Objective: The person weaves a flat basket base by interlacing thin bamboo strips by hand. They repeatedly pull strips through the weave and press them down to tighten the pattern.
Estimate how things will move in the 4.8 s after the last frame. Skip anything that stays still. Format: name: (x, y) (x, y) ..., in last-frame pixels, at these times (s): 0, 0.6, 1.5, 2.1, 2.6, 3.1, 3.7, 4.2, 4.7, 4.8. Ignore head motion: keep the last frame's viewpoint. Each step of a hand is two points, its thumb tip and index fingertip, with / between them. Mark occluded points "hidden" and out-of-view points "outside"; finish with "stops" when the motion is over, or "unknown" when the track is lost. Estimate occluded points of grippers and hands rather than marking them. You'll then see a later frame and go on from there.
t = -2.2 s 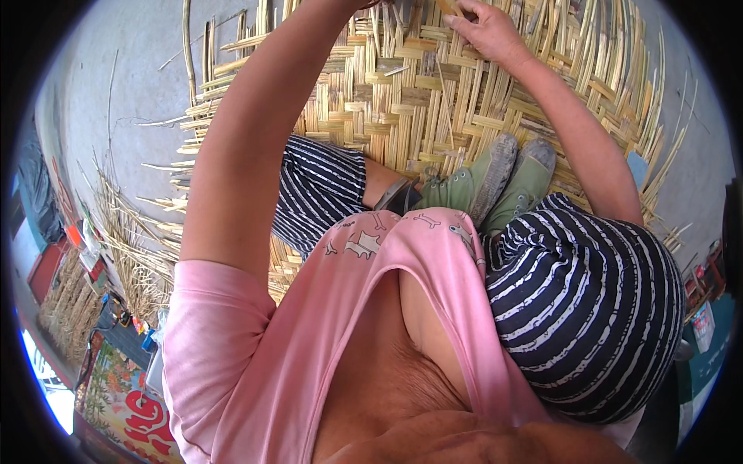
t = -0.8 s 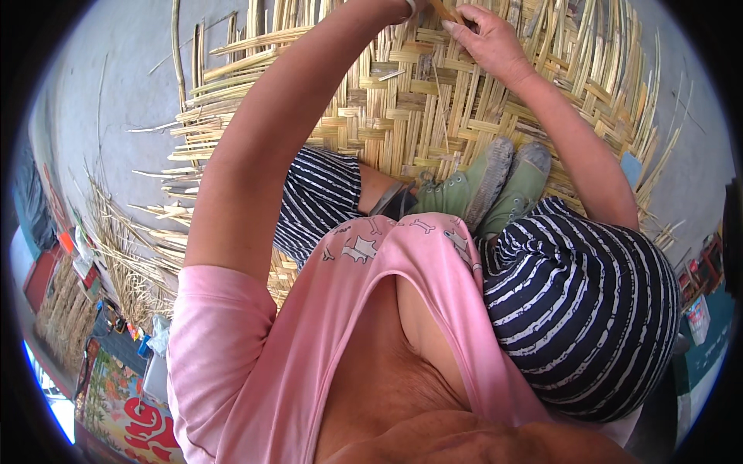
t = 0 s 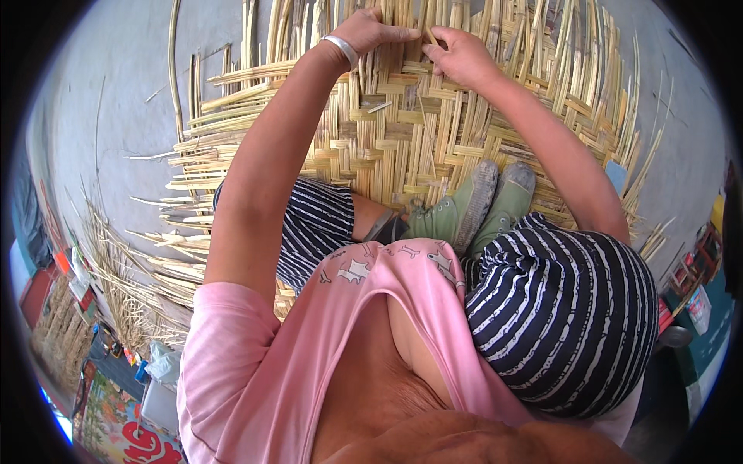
golden-brown bamboo strip: (425, 26) (290, 42) (284, 67) (284, 72) (315, 68) stops
left hand: (416, 35)/(416, 29) (367, 45)/(376, 39) (373, 45)/(354, 45) (373, 58)/(358, 53) (409, 102)/(408, 73) (430, 108)/(443, 84) (411, 160)/(426, 136) (419, 200)/(423, 191) outside outside
right hand: (422, 47)/(424, 42) (426, 44)/(423, 37) (440, 57)/(427, 48) (442, 78)/(427, 63) (452, 125)/(437, 100) (464, 105)/(459, 72) (462, 137)/(458, 112) (476, 175)/(477, 151) (488, 179)/(489, 159) (488, 181)/(490, 161)

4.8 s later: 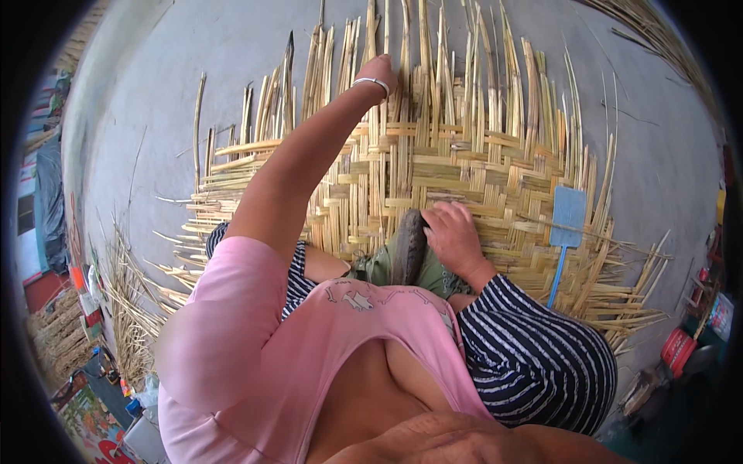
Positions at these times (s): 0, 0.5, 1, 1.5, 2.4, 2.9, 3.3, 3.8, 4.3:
pale split bamboo strip: (388, 52) (382, 13) outside hidden hidden (417, 88) (414, 98) (315, 99) (295, 131)
left hand: (390, 71)/(387, 58) (384, 4)/(381, 5) outside outside/(437, 0) (430, 3)/(430, 1) (368, 74)/(372, 61) (397, 82)/(391, 84) (353, 103)/(354, 96) (337, 123)/(337, 119)
right hand: (427, 233)/(425, 213) (442, 211)/(437, 195) outside outside outside (399, 95)/(403, 99) (406, 118)/(407, 117) (407, 116)/(414, 120) (400, 121)/(411, 117)

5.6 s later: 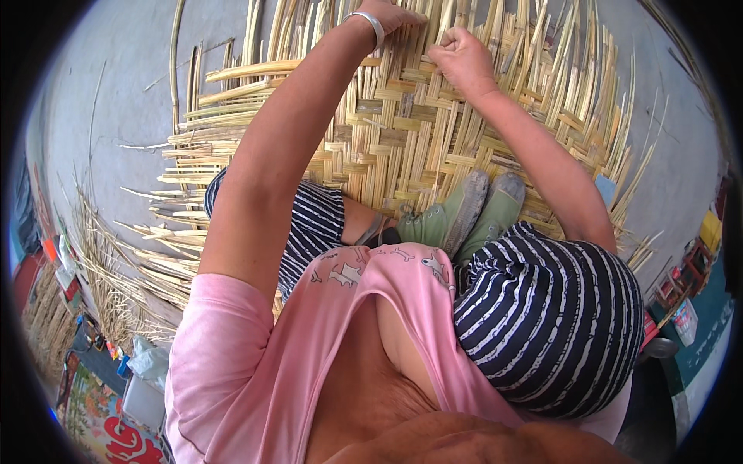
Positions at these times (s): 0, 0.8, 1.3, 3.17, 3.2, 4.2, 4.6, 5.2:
yellow split bamboo strip: hidden (380, 10) (325, 12) (275, 62) (275, 62) (360, 33) (360, 34) (378, 33)
left hand: (420, 21)/(406, 20) outside (353, 11)/(358, 11) (251, 61)/(263, 58) (251, 60)/(264, 56) (330, 32)/(321, 37) (340, 32)/(335, 33) (361, 34)/(360, 29)
right hand: (430, 50)/(439, 50) (424, 60)/(423, 44) (424, 61)/(421, 51) (364, 60)/(366, 56) (362, 61)/(364, 55) (359, 48)/(370, 43) (362, 48)/(369, 43) (369, 47)/(371, 47)

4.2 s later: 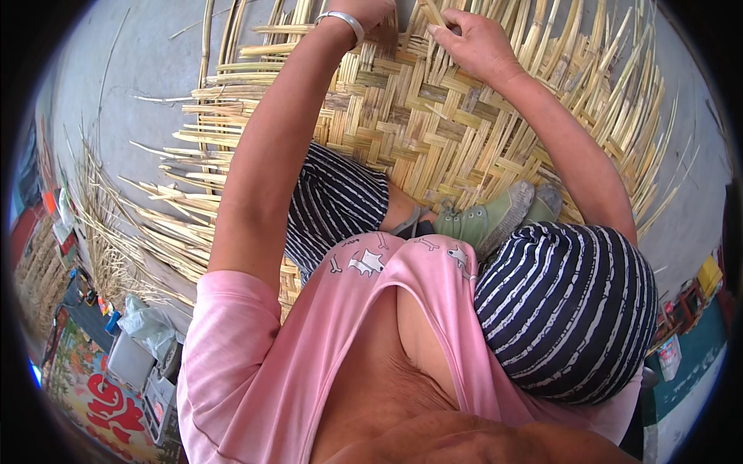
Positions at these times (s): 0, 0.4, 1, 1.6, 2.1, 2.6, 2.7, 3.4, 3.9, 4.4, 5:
yellow split bamboo strip: (433, 13) (434, 14) (450, 17) (457, 9) outside (424, 15) (423, 15) (329, 18) (324, 19) (292, 16) (287, 20)
left hand: (398, 4)/(387, 7) (410, 6)/(403, 5) (429, 13)/(426, 7) (432, 12)/(435, 10) (423, 14)/(429, 11) (418, 7)/outside (411, 4)/outside (380, 26)/(383, 17) (376, 28)/(378, 22) (399, 20)/(371, 24) (396, 26)/(366, 26)
right hand: (431, 29)/(440, 25) (435, 30)/(440, 26) (444, 31)/(444, 30) (442, 29)/(448, 36) (430, 33)/(441, 38) (435, 39)/(442, 38) (436, 37)/(443, 37) (432, 42)/(441, 30) (441, 48)/(444, 34) (438, 53)/(436, 42) (442, 90)/(430, 65)

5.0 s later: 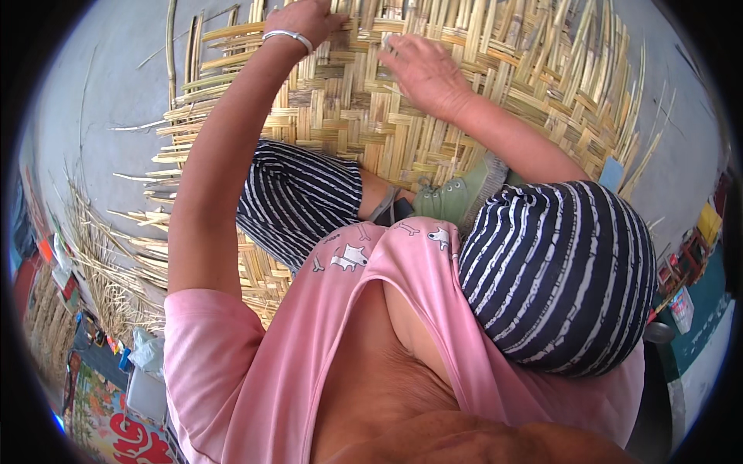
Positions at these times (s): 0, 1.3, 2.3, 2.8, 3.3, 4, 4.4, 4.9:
long tapered bamboo strip: hidden (597, 187) (613, 184) (573, 143) (558, 142) (534, 150) (537, 149) (539, 139)
left hand: (347, 18)/(320, 23) (510, 128)/(517, 118) (544, 175)/(536, 171) (515, 154)/(511, 140) (513, 159)/(505, 144) (525, 164)/(512, 154) (531, 159)/(516, 155) (531, 155)/(519, 149)
right hand: (402, 72)/(386, 50) (586, 187)/(600, 185) (621, 185)/(620, 177) (573, 137)/(566, 135) (555, 139)/(548, 135) (537, 147)/(530, 143) (543, 147)/(539, 133) (553, 131)/(547, 125)

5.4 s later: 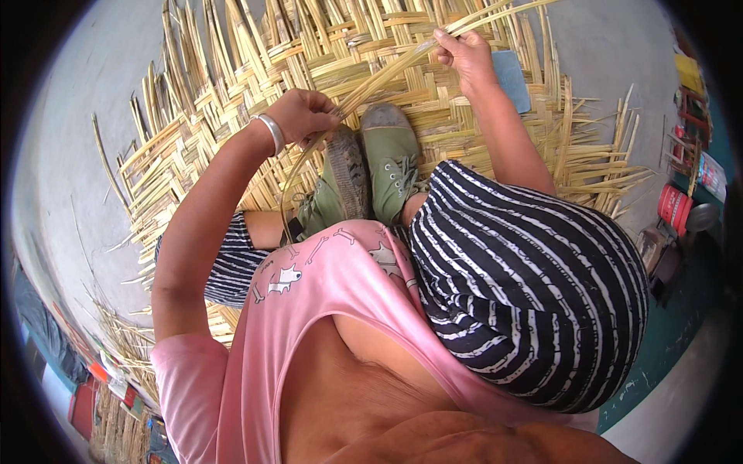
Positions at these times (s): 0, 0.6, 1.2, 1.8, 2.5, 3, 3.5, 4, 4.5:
long tapered bamboo strip: (401, 64) (379, 64) (396, 55) (396, 54) (378, 64) (389, 51) outside (444, 13) (417, 4)
left hand: (337, 122)/(332, 125) (348, 95)/(343, 96) (385, 108)/(377, 58) (355, 101)/(370, 87) (349, 105)/(342, 105) (365, 95)/(350, 98) (265, 21)/(256, 18) outside outside
right hand: (435, 31)/(442, 34) (406, 35)/(388, 44) (390, 57)/(368, 61) (386, 49)/(370, 60) (381, 39)/(370, 48) (369, 56)/(361, 54) outside (432, 15)/(427, 15) (400, 3)/(394, 6)

